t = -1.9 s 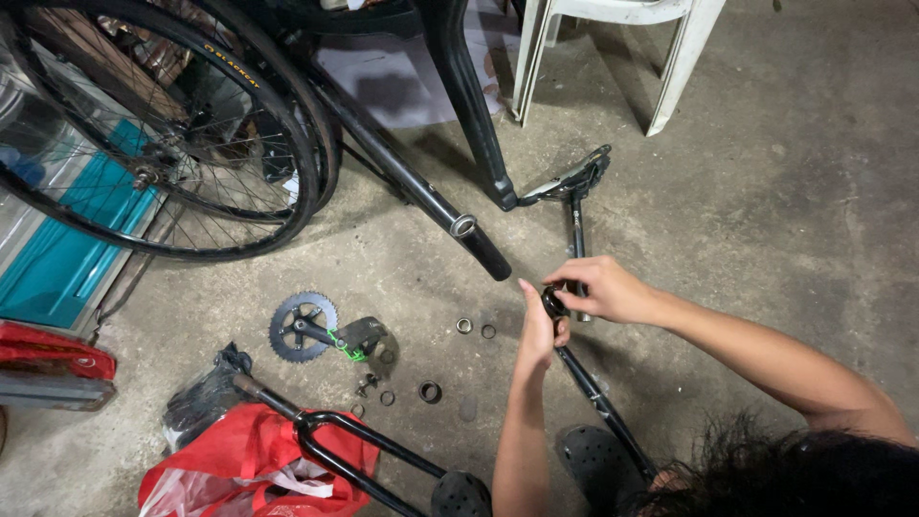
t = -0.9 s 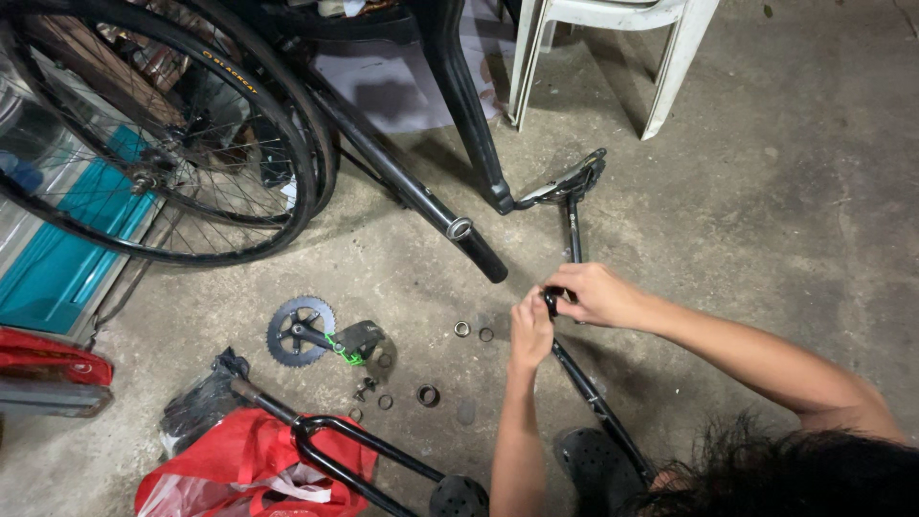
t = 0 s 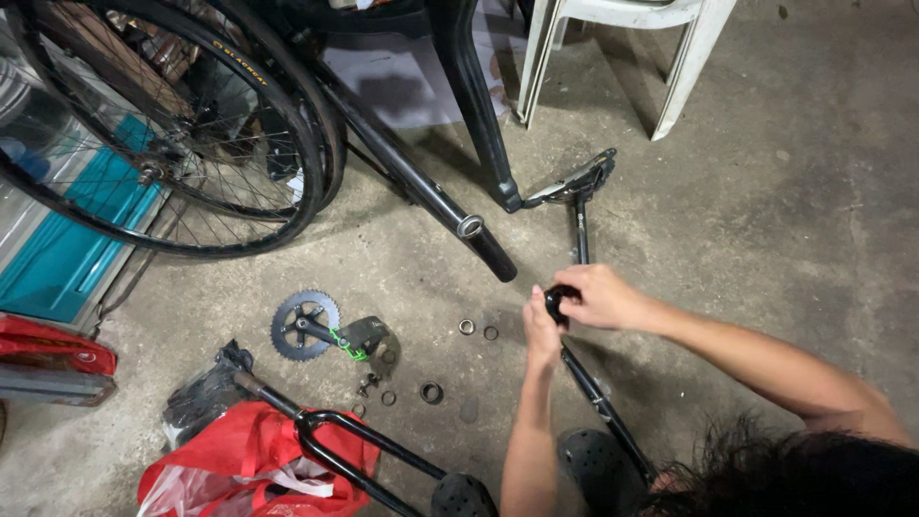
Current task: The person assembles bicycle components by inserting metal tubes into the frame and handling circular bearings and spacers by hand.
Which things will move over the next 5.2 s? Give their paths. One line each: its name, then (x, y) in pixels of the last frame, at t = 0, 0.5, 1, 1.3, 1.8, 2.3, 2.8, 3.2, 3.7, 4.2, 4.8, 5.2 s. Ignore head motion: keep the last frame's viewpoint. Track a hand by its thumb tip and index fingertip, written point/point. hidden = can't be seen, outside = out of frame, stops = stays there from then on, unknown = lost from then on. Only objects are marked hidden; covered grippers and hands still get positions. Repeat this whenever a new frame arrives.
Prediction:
black headset cup: (556, 302) (542, 296) (546, 295) (555, 295) (555, 299) (550, 302) (534, 304) (540, 304) (552, 307) (550, 308) (537, 303) (549, 301)
left hand: (531, 288)/(562, 303) (523, 281)/(541, 308) (533, 284)/(543, 302) (548, 289)/(548, 292) (545, 291)/(549, 293) (535, 294)/(545, 301) (510, 296)/(541, 300) (513, 296)/(548, 301) (528, 303)/(555, 298) (526, 303)/(555, 294) (511, 299)/(543, 294) (540, 303)/(543, 289)
right hand: (561, 300)/(562, 295) (568, 309)/(564, 293) (566, 296)/(561, 281) (563, 296)/(552, 277) (557, 299)/(549, 282) (555, 302)/(550, 291) (560, 311)/(543, 288) (577, 288)/(564, 292) (574, 308)/(560, 284) (571, 325)/(553, 293) (583, 314)/(588, 307) (564, 307)/(557, 297)

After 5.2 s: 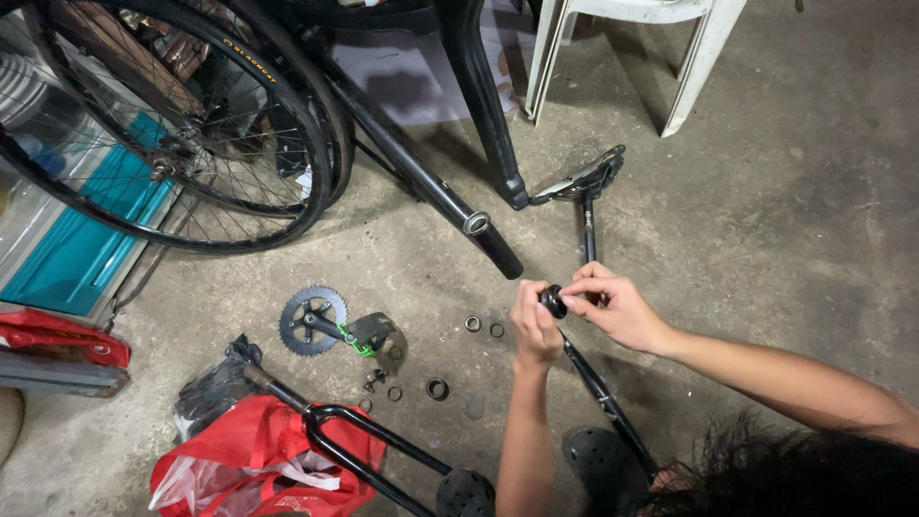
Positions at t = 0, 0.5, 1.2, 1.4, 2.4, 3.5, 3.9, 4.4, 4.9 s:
black headset cup: (553, 300) (549, 298) (557, 298) (552, 299) (524, 295) (550, 289) (555, 286) (562, 292) (564, 296)
left hand: (544, 301)/(548, 288) (535, 299)/(541, 288) (554, 302)/(544, 288) (543, 299)/(544, 290) (499, 293)/(525, 286) (538, 290)/(546, 272) (547, 293)/(546, 272) (554, 298)/(549, 281) (558, 303)/(552, 285)
right hand: (568, 306)/(561, 296) (578, 292)/(575, 294) (571, 304)/(567, 305) (575, 297)/(567, 299) (590, 276)/(581, 291) (570, 291)/(560, 285) (574, 288)/(564, 279) (584, 286)/(572, 278) (589, 290)/(575, 279)

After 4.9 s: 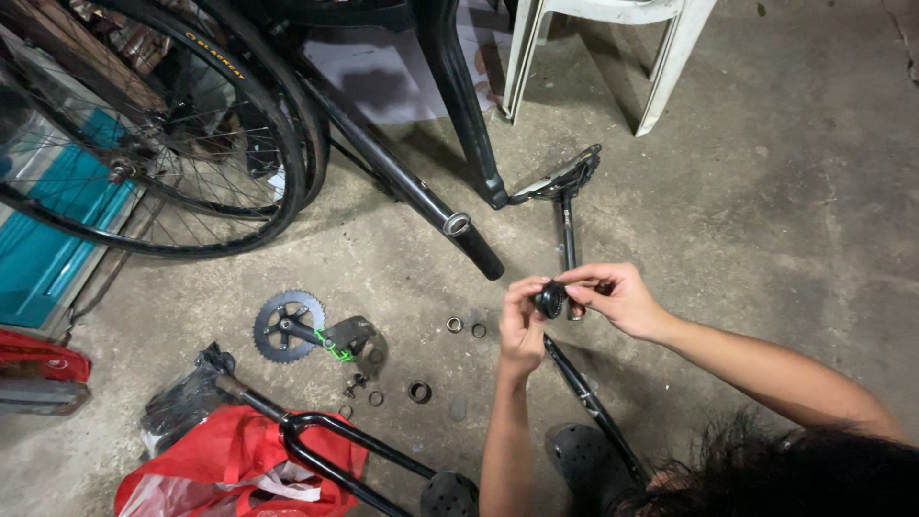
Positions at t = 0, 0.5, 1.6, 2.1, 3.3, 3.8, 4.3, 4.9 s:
black headset cup: (550, 299) (550, 295) (530, 298) (559, 287) (498, 207) (475, 208) (495, 281) (490, 282)
left hand: (544, 306)/(537, 288) (543, 303)/(535, 285) (519, 314)/(530, 294) (556, 305)/(544, 281) (479, 266)/(459, 207) (390, 325)/(369, 289) (442, 326)/(431, 329) (464, 342)/(452, 337)
right hand: (574, 292)/(560, 281) (572, 294)/(556, 281) (578, 292)/(580, 277) (567, 307)/(553, 270) (507, 217)/(495, 187) (483, 224)/(472, 201) (507, 277)/(492, 263) (506, 274)/(485, 265)

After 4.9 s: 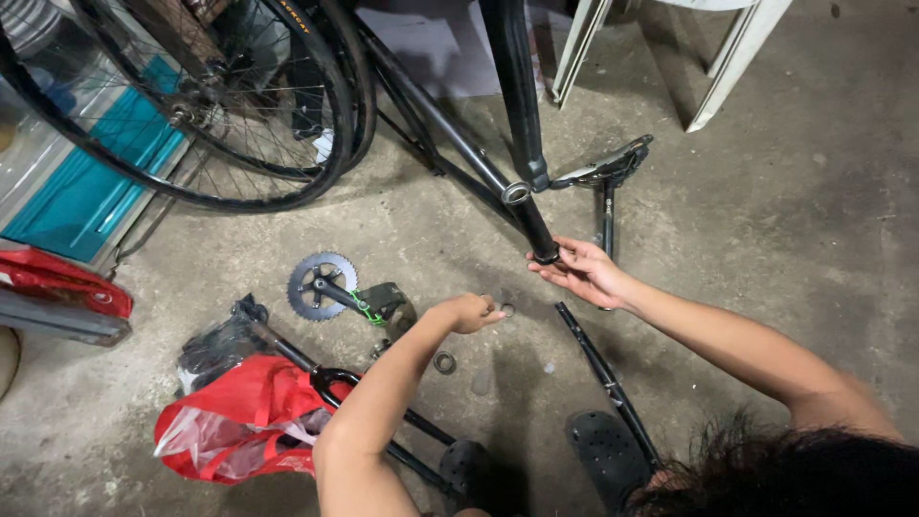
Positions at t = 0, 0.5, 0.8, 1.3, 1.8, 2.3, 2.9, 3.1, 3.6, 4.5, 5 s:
black headset cup: (546, 257) (546, 259) (545, 257) (551, 254) (551, 255) (551, 255) (552, 257) (552, 259) (541, 266) (454, 250) (390, 261)
left hand: (505, 316)/(491, 311) (506, 283)/(497, 281) (522, 264)/(516, 248) (540, 261)/(531, 245) (542, 260)/(534, 243) (542, 260)/(533, 242) (544, 259)/(533, 242) (543, 265)/(534, 248) (537, 273)/(538, 254) (454, 255)/(454, 238) (392, 266)/(391, 250)
right hand: (565, 250)/(541, 240) (562, 250)/(539, 243) (563, 249)/(540, 241) (568, 249)/(545, 242) (567, 249)/(545, 244) (566, 249)/(545, 245) (568, 248)/(546, 244) (567, 250)/(545, 248) (556, 252)/(550, 260) (503, 364)/(491, 345) (452, 401)/(450, 387)

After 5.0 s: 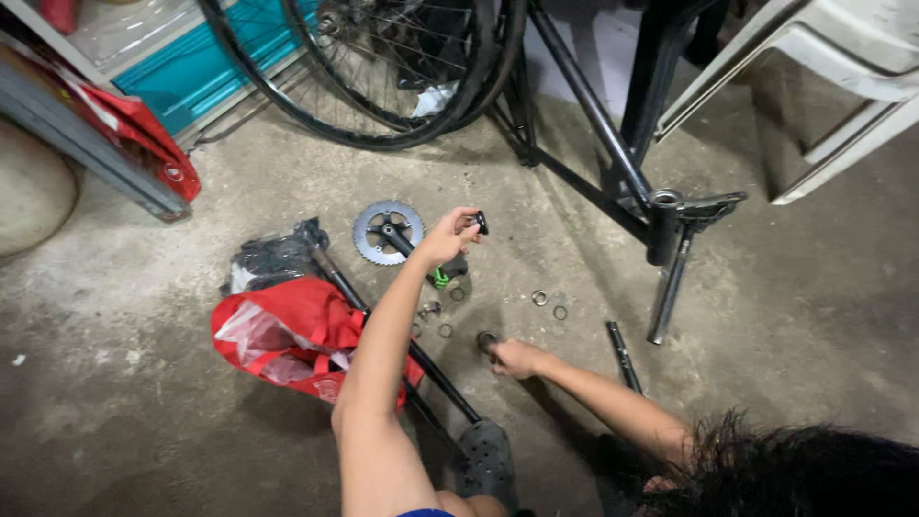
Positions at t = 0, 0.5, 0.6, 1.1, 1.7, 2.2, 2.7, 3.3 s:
black headset cup: (480, 223) (483, 289) (491, 298) (507, 309) (519, 343) stops
black headset cup: (487, 342) (483, 338) (483, 338) (483, 338) (483, 338) (488, 334) (538, 282) (574, 265)
silver bearing ring: (538, 297) (538, 297) (538, 297) (538, 297) (538, 297) (537, 292) (549, 282) (594, 272)
left hand: (477, 228)/(478, 214) (479, 294)/(488, 280) (485, 301)/(495, 289) (489, 314)/(495, 302) (467, 327)/(466, 309) (489, 349)/(484, 322) (543, 302)/(529, 282) (572, 290)/(562, 263)
right hand: (491, 372)/(491, 359) (488, 326)/(502, 294) (491, 321)/(502, 284) (500, 324)/(508, 300) (525, 305)/(537, 284) (527, 293)/(535, 289) (559, 284)/(550, 284) (607, 272)/(592, 262)

